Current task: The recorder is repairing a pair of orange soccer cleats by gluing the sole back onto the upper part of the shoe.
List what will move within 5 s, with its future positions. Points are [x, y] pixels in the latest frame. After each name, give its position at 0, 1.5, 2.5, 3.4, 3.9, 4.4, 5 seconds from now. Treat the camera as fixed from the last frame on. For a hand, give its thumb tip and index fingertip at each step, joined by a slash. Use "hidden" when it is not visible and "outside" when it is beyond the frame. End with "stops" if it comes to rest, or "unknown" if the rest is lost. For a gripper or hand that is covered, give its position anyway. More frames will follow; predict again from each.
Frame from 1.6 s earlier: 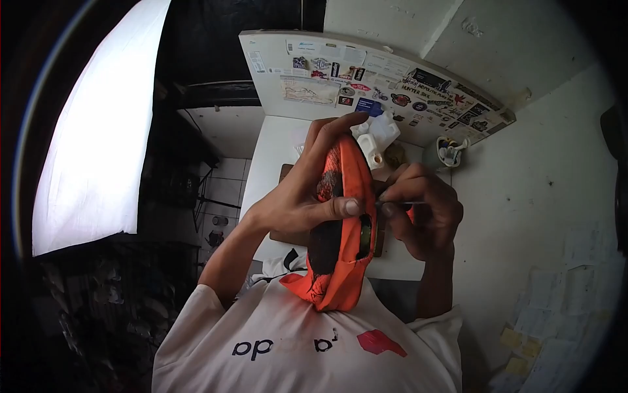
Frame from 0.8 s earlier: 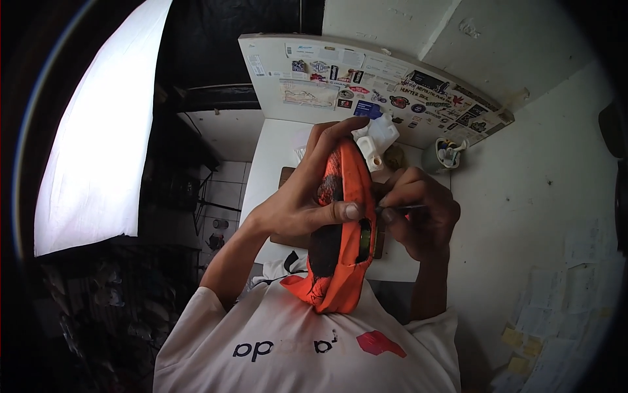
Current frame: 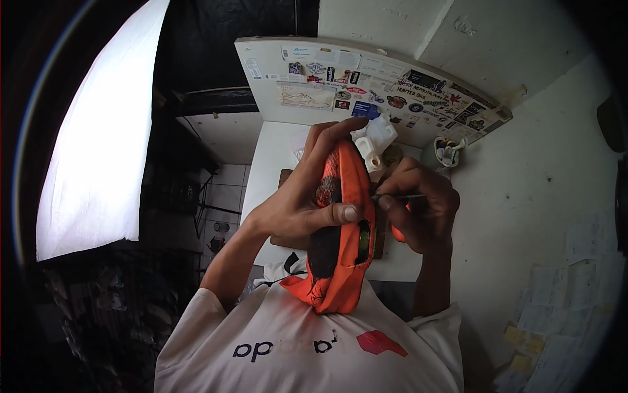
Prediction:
orange soccer cleat: [339, 228] [326, 225] stops
cotton swab: [400, 196] [381, 197] [379, 193] [379, 193] [379, 198] [377, 208] [381, 206]
left hand: [361, 221]/[355, 122] [344, 208]/[349, 138] [342, 206]/[346, 137] [341, 204]/[344, 138] [340, 203]/[344, 135] [340, 203]/[346, 140] [349, 207]/[348, 143]
right hand: [380, 194]/[381, 190] [370, 198]/[368, 192] [360, 198]/[367, 196] [358, 196]/[368, 190] [358, 203]/[365, 199] [357, 209]/[364, 206] [365, 207]/[371, 204]

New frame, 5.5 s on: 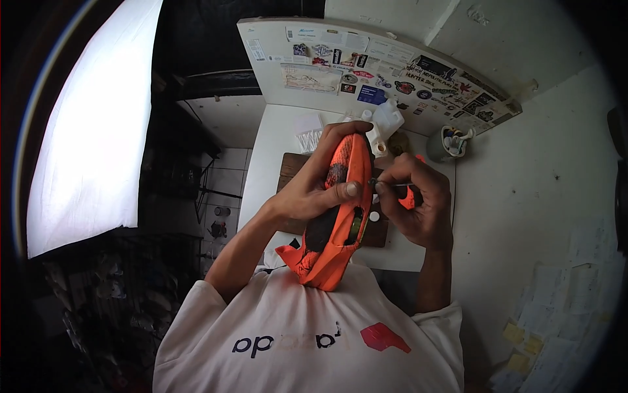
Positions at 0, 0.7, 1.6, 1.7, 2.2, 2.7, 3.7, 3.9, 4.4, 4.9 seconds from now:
orange soccer cleat: [336, 213] [333, 210] [334, 213] [334, 213] [337, 214] [336, 213] [339, 215] [342, 216] [345, 217] [348, 217]
cotton swab: [394, 184] [400, 173] [393, 183] [393, 180] [390, 190] [390, 185] [396, 175] [400, 166] [404, 153] [409, 153]
left hand: [360, 194]/[357, 126] [358, 186]/[353, 122] [359, 191]/[360, 128] [361, 192]/[354, 123] [362, 190]/[364, 130] [361, 189]/[357, 126] [368, 200]/[364, 127] [373, 204]/[373, 130] [377, 212]/[373, 123] [379, 218]/[379, 128]
right hand: [378, 183]/[385, 181] [395, 181]/[392, 168] [377, 184]/[379, 176] [379, 181]/[383, 174] [376, 187]/[382, 184] [381, 189]/[381, 182] [383, 177]/[387, 174] [386, 166]/[391, 162] [391, 156]/[391, 154] [394, 156]/[397, 156]

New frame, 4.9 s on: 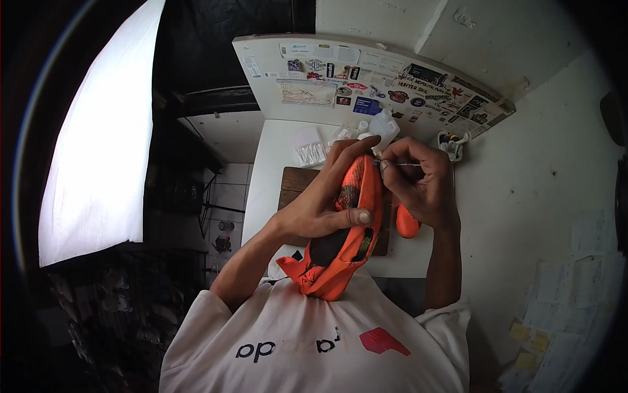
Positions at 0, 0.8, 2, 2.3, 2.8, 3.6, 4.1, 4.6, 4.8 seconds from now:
orange soccer cleat: [344, 228] [332, 223] [318, 220] [312, 220] [314, 221] [315, 220] [317, 221] [313, 225] [313, 227]
cotton swab: [400, 163] [390, 201] [372, 204] [359, 205] [358, 208] [364, 209] [372, 211] [377, 196] [373, 207]
left hand: [373, 227]/[370, 141] [355, 197]/[347, 133] [342, 180]/[315, 138] [335, 180]/[302, 137] [341, 184]/[306, 139] [345, 183]/[310, 138] [349, 185]/[315, 138] [327, 173]/[306, 145] [323, 173]/[315, 163]
right hand: [386, 167]/[388, 166] [379, 203]/[378, 200] [362, 205]/[366, 199] [349, 208]/[353, 202] [350, 208]/[355, 201] [353, 206]/[357, 201] [356, 207]/[361, 203] [371, 196]/[370, 194] [366, 209]/[367, 208]

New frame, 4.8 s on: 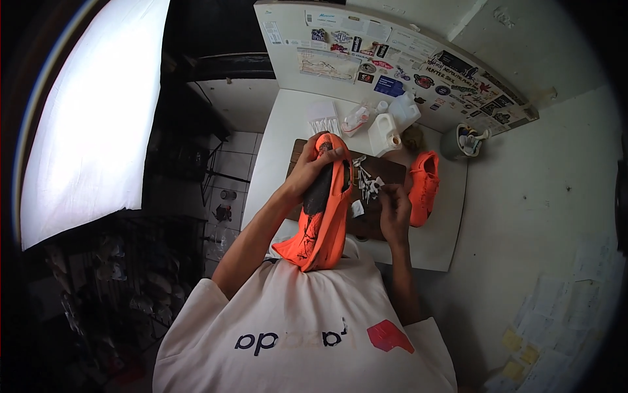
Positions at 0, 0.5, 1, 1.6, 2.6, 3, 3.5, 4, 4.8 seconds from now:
orange soccer cleat: [323, 205] [325, 205] [317, 196] [312, 187] [307, 181] stops
cotton swab: [387, 191] [382, 198] [379, 203] [375, 207] [372, 213] [389, 217] [378, 220] [371, 223] [380, 206]
left hand: [340, 149]/[331, 138] [340, 174]/[324, 155] [308, 169]/[310, 171] [312, 175]/[294, 155] [356, 212]/[360, 207] [361, 189]/[363, 181] [360, 205]/[359, 195] [352, 217]/[352, 213] [349, 199]/[353, 196]
right hand: [379, 192]/[380, 191] [363, 199]/[364, 198] [372, 201]/[372, 197] [368, 202]/[367, 203] [375, 215]/[377, 215] [387, 216]/[388, 218] [377, 220]/[381, 217] [372, 228]/[374, 222] [384, 208]/[380, 204]

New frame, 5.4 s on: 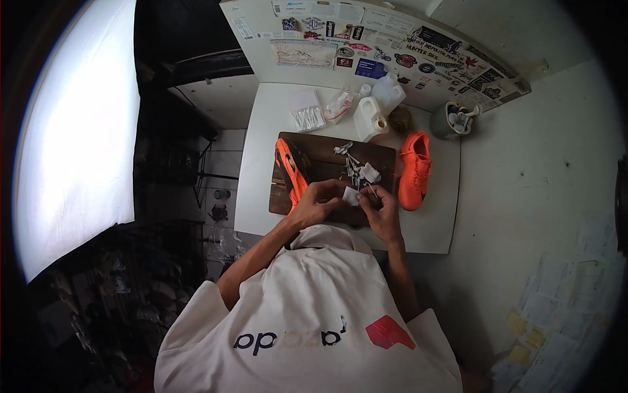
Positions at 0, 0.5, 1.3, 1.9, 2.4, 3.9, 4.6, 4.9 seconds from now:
cotton swab: [374, 192] [375, 189] [401, 204] [396, 196] [394, 196] [376, 197] stops
small tuft of cotton: hidden hidden [387, 210] [380, 196] [376, 196] [366, 190] hidden hidden
left hand: [343, 198]/[349, 192] [358, 194]/[357, 190] [349, 184]/[346, 180] [349, 200]/[351, 199] [356, 194]/[355, 190] [362, 194]/[362, 190] stops
right hand: [360, 195]/[361, 196] [365, 195]/[364, 199] [392, 210]/[387, 208] [384, 198]/[380, 196] [382, 199]/[378, 196] [373, 199]/[377, 194] stops

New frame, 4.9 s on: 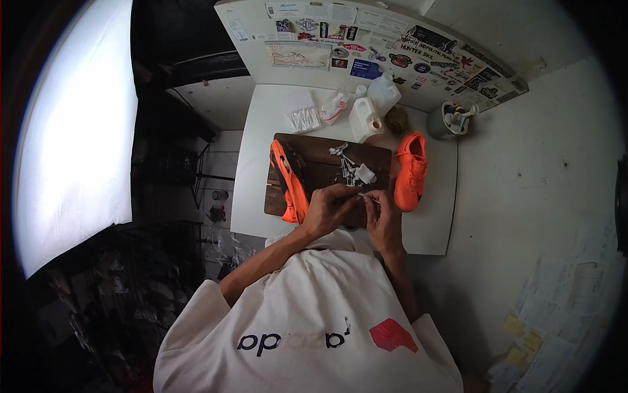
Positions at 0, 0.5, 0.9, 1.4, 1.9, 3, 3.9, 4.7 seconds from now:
cotton swab: [367, 196] [367, 199] [366, 197] [368, 201] [371, 201] [368, 199] [370, 199] [388, 177]
left hand: [353, 198]/[357, 191] [351, 200]/[354, 193] [354, 195]/[356, 192] [358, 199]/[358, 196] [360, 199]/[358, 196] [360, 201]/[359, 195] [359, 202]/[359, 196] [355, 158]/[348, 153]
right hand: [365, 198]/[368, 195] [366, 201]/[370, 197] [366, 199]/[370, 198] [367, 203]/[372, 200] [369, 205]/[373, 204] [367, 203]/[370, 202] [369, 202]/[372, 200] [393, 180]/[394, 177]

